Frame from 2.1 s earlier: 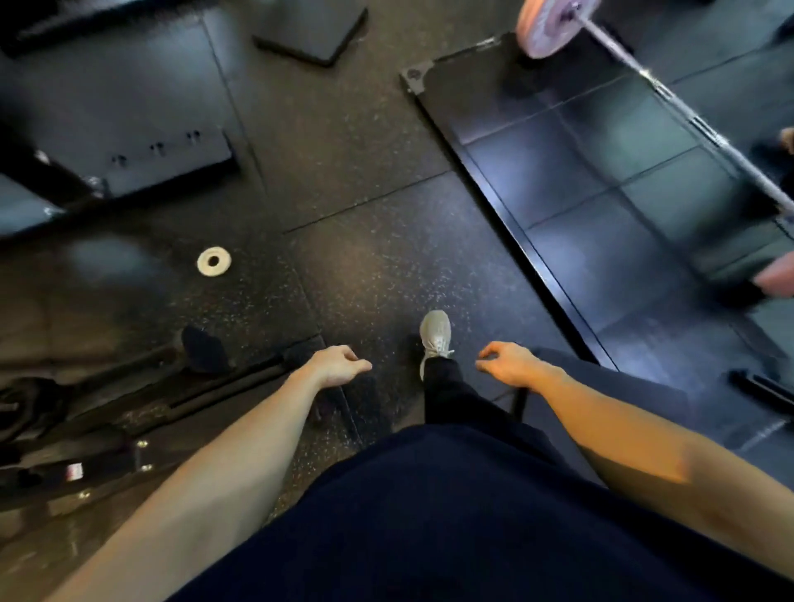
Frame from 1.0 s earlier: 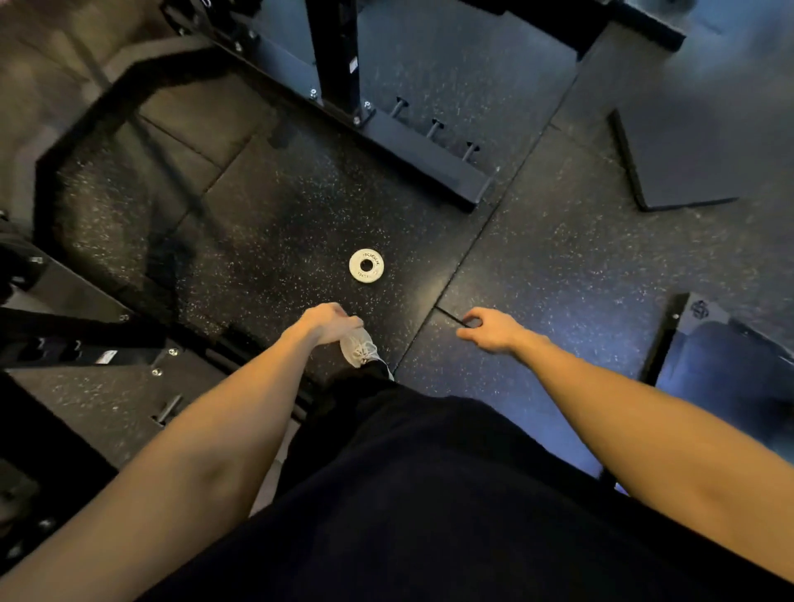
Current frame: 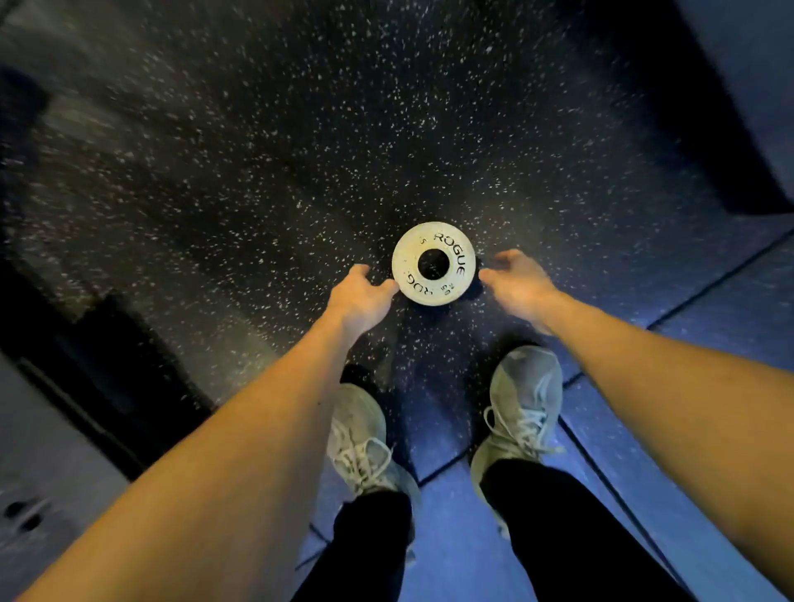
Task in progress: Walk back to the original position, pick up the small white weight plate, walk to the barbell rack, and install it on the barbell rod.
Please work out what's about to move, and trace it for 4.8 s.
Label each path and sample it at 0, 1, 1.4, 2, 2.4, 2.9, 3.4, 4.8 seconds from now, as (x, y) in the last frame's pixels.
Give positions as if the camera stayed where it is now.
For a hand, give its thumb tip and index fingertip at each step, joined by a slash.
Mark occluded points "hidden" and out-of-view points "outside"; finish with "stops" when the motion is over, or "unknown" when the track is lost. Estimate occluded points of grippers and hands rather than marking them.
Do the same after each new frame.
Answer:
small white Rogue weight plate: (433, 263) (433, 302) hidden hidden hidden hidden hidden hidden
left hand: (396, 275)/(365, 263) (382, 306)/(381, 291) unknown
right hand: (479, 269)/(490, 258) (481, 314)/(482, 310) unknown

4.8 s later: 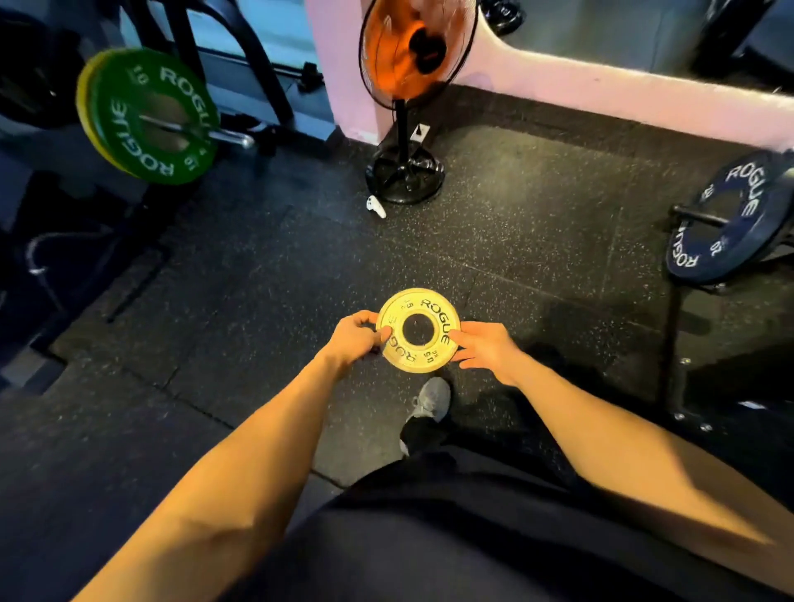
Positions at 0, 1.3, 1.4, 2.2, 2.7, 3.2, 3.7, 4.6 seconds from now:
small white Rogue weight plate: (418, 329) (465, 31) (478, 22) outside outside outside outside hidden
left hand: (390, 327)/(388, 322) (449, 43)/(449, 43) (463, 32)/(463, 28) outside outside outside outside unknown
right hand: (449, 327)/(448, 326) (483, 47)/(482, 53) (499, 35)/(495, 43) (617, 17)/(608, 31) outside/(674, 4) outside outside unknown

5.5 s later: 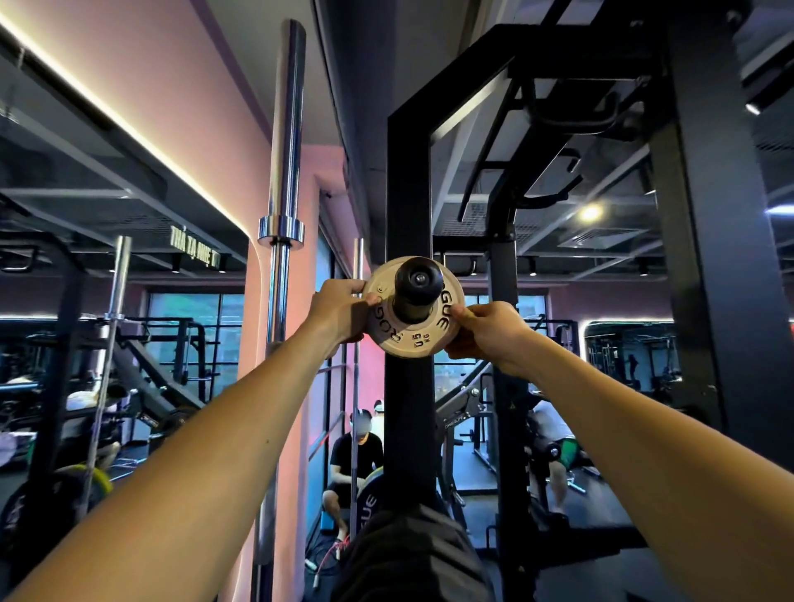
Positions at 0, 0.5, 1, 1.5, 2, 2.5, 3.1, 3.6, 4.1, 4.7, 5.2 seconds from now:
black 2.5 kg Hammer Strength plate: outside outside outside outside outside outside outside outside (412, 601) (412, 601) hidden
left hand: (374, 299)/(382, 301) (382, 313)/(370, 276) (379, 304)/(385, 286) (387, 314)/(380, 317) (408, 393)/(390, 346) outside/(347, 601) outside outside/(378, 591) outside outside outside
right hand: (450, 307)/(444, 326) (442, 333)/(464, 310) (436, 321)/(432, 291) (427, 332)/(433, 318) (433, 396)/(445, 335) outside outside outside/(469, 593) outside outside outside

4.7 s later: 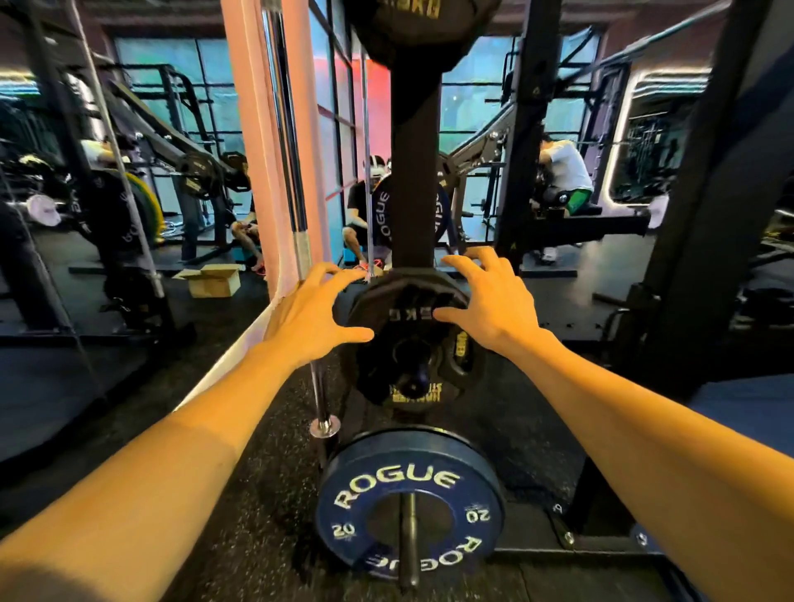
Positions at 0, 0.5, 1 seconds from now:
left hand: (372, 334)/(362, 272) (376, 398)/(370, 327) (372, 357)/(382, 306)
right hand: (435, 312)/(447, 259) (438, 395)/(445, 331) (439, 365)/(448, 310)

